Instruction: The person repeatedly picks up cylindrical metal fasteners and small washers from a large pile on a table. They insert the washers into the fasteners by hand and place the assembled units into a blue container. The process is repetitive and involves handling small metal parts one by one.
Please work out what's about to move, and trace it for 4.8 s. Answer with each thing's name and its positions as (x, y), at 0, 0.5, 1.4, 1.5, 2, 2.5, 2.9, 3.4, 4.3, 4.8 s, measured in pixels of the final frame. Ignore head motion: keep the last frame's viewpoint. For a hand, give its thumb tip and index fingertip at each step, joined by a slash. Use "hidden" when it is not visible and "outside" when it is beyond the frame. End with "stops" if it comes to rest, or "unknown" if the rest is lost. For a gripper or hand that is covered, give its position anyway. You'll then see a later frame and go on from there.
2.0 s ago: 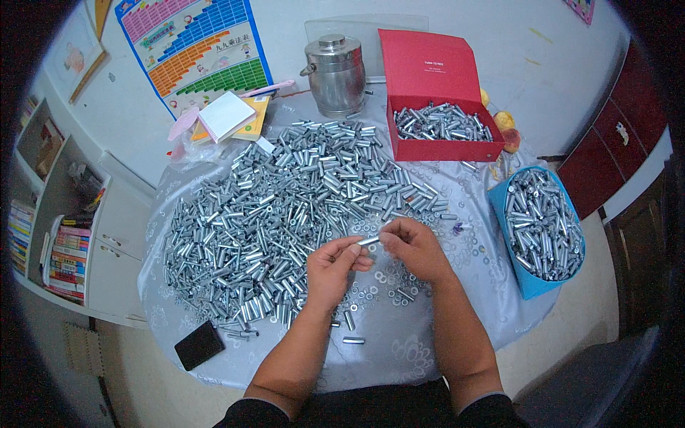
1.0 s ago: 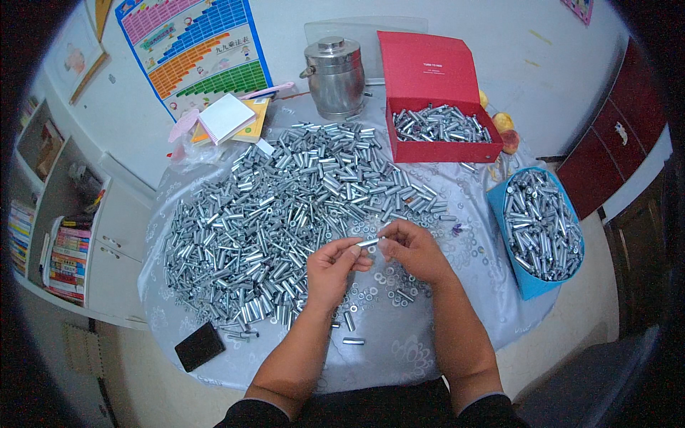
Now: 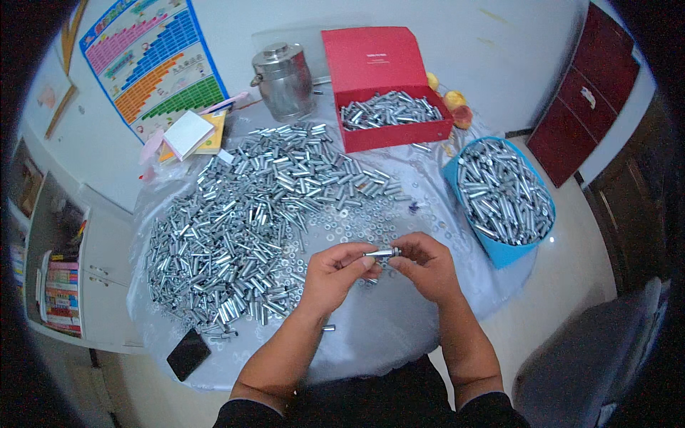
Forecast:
silver expansion bolt: (382, 254) (432, 262) (486, 267) (487, 268) (490, 269) (516, 224) (508, 187) hidden hidden hidden
left hand: (366, 258)/(373, 247) (419, 267)/(425, 258) (475, 263)/(479, 255) (475, 265)/(479, 257) (480, 269)/(483, 256) (504, 223)/(512, 213) (508, 186)/(509, 183) (457, 194)/(455, 187) (294, 235)/(291, 230) (301, 244)/(293, 239)
right hand: (391, 261)/(392, 248) (439, 272)/(442, 257) (486, 279)/(493, 266) (488, 279)/(495, 268) (491, 280)/(497, 270) (518, 239)/(523, 230) (519, 202)/(523, 196) (525, 203)/(528, 198) (354, 204)/(357, 196) (345, 222)/(340, 210)

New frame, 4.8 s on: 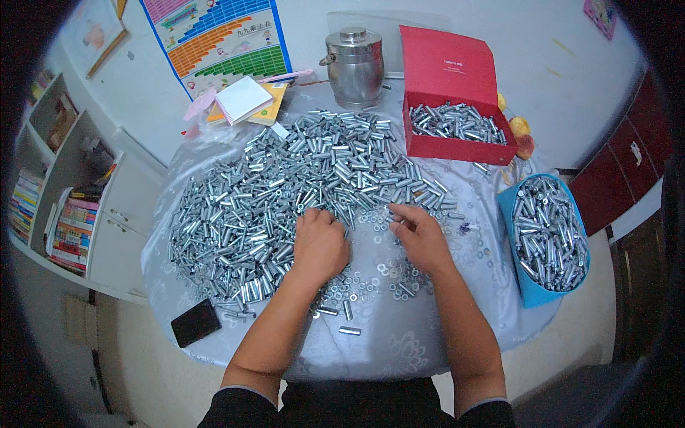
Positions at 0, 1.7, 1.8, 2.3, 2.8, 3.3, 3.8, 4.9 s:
silver expansion bolt: hidden (375, 242) (375, 242) (376, 244) (358, 234) (352, 231) (367, 237) (364, 237)
left hand: (345, 239)/(337, 232) (358, 252)/(361, 243) (358, 252)/(361, 245) (369, 257)/(370, 234) (350, 242)/(350, 234) (343, 237)/(345, 231) (349, 239)/(359, 237) (345, 238)/(354, 239)
right hand: (395, 227)/(393, 213) (398, 242)/(389, 233) (394, 245)/(387, 237) (381, 250)/(379, 241) (408, 229)/(408, 227) (390, 238)/(394, 228) (392, 232)/(393, 231) (395, 236)/(396, 233)

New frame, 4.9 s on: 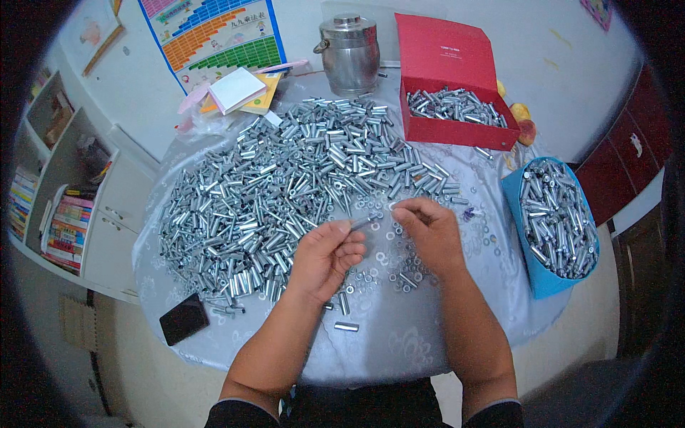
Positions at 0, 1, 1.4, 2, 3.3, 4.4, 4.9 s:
silver expansion bolt: (361, 224) (371, 228) (372, 230) (363, 224) (371, 227) stops
small metal washer: (393, 209) (392, 224) (387, 226) hidden hidden hidden hidden
left hand: (340, 224)/(350, 225) (350, 228)/(361, 230) (351, 230)/(361, 232) (342, 225)/(352, 224) (351, 228)/(360, 230) (357, 231)/(364, 228) (357, 231)/(363, 227)
right hand: (395, 222)/(395, 218) (396, 223)/(395, 226) (391, 225)/(390, 225) (408, 231)/(411, 219) (392, 230)/(390, 218) (391, 227)/(391, 232) (393, 219)/(390, 230)

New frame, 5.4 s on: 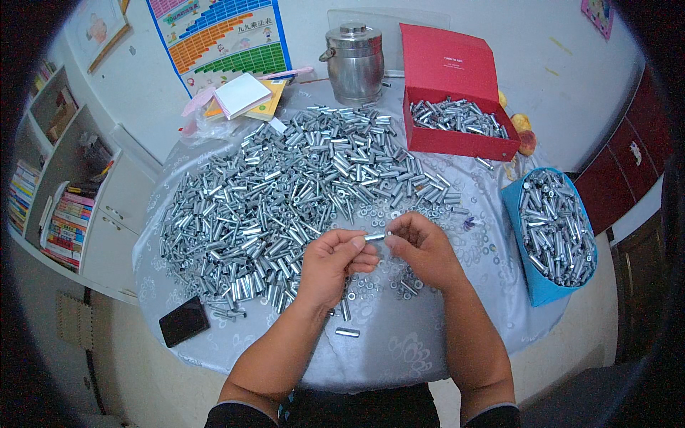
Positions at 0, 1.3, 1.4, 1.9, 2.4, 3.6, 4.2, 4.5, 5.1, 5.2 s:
silver expansion bolt: (375, 236) (373, 238) (374, 238) (374, 241) (374, 238) (489, 275) (556, 262) (556, 260) hidden hidden
left hand: (359, 239)/(365, 235) (358, 241)/(362, 235) (357, 241)/(362, 235) (360, 244)/(362, 236) (360, 242)/(364, 235) (477, 271)/(482, 261) (548, 261)/(550, 252) (546, 263)/(552, 253) (453, 270)/(456, 255) (413, 267)/(414, 251)
right hand: (395, 226)/(392, 241) (394, 229)/(391, 237) (392, 231)/(392, 237) (388, 236)/(389, 242) (388, 237)/(387, 233) (493, 289)/(498, 277) (555, 278)/(562, 270) (557, 275)/(561, 269) (498, 253)/(505, 244) (464, 247)/(470, 237)

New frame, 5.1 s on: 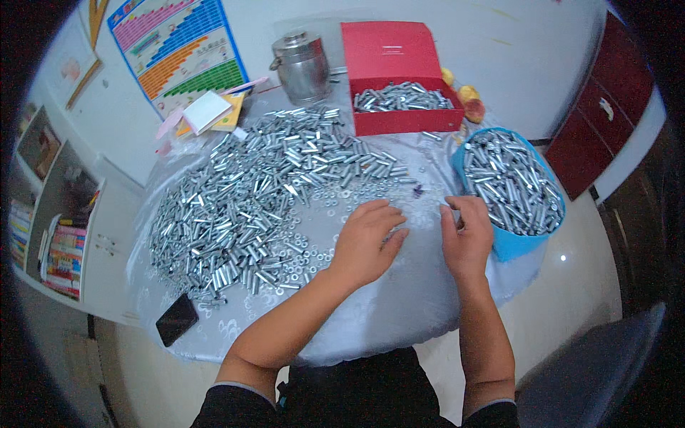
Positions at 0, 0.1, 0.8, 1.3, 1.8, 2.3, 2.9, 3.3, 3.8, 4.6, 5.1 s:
silver metal sleeve: hidden hidden (301, 248) (305, 226) (317, 221) (319, 224) (312, 222) (314, 221) (296, 213) (303, 225) (323, 232)
thin threaded bolt: hidden hidden hidden (342, 202) (342, 211) (337, 212) (329, 217) (328, 213) (307, 210) (299, 217) (328, 224)
left hand: (403, 233)/(403, 219) (363, 235)/(362, 220) (292, 252)/(295, 244) (304, 236)/(302, 224) (308, 225)/(316, 217) (314, 231)/(316, 215) (303, 225)/(306, 217) (304, 224)/(308, 217) (280, 216)/(295, 209) (305, 225)/(314, 214) (319, 244)/(327, 223)
right hand: (446, 212)/(451, 202) (410, 210)/(414, 200) (311, 200)/(314, 191) (338, 204)/(340, 186) (351, 200)/(353, 187) (350, 201)/(354, 196) (343, 210)/(348, 202) (336, 217)/(339, 208) (345, 217)/(344, 208) (344, 244)/(347, 237) (342, 216)/(341, 213)

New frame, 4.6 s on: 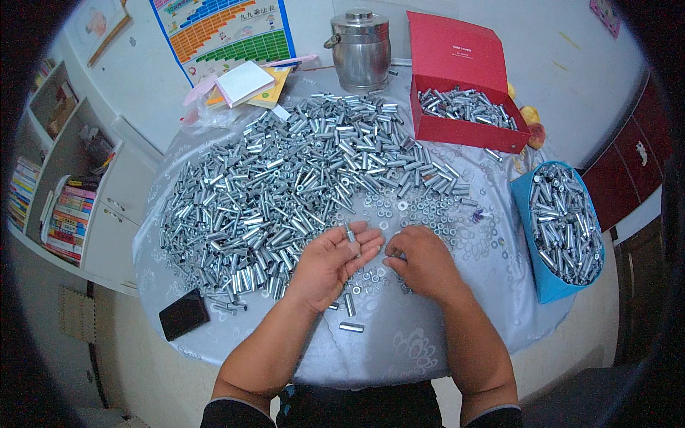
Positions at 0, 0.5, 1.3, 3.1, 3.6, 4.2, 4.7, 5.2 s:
silver metal sleeve: (350, 235) (370, 246) (371, 250) (371, 248) (353, 218) (348, 215) (347, 215) (356, 218)
thin threaded bolt: (347, 225) (378, 237) (377, 245) (383, 242) (361, 208) (356, 205) (355, 205) (365, 210)
small metal washer: hidden (391, 236) (378, 245) (385, 241) hidden hidden hidden hidden
left hand: (354, 237)/(363, 223) (365, 259)/(376, 236) (362, 261)/(376, 239) (366, 260)/(373, 238) (342, 229)/(346, 220) (337, 226)/(340, 217) (336, 227)/(339, 218) (346, 232)/(347, 221)
right hand: (390, 262)/(395, 254) (398, 234)/(396, 228) (387, 247)/(385, 240) (393, 242)/(393, 236) (428, 212)/(429, 210) (394, 217)/(396, 209) (367, 219)/(374, 214) (377, 225)/(382, 220)

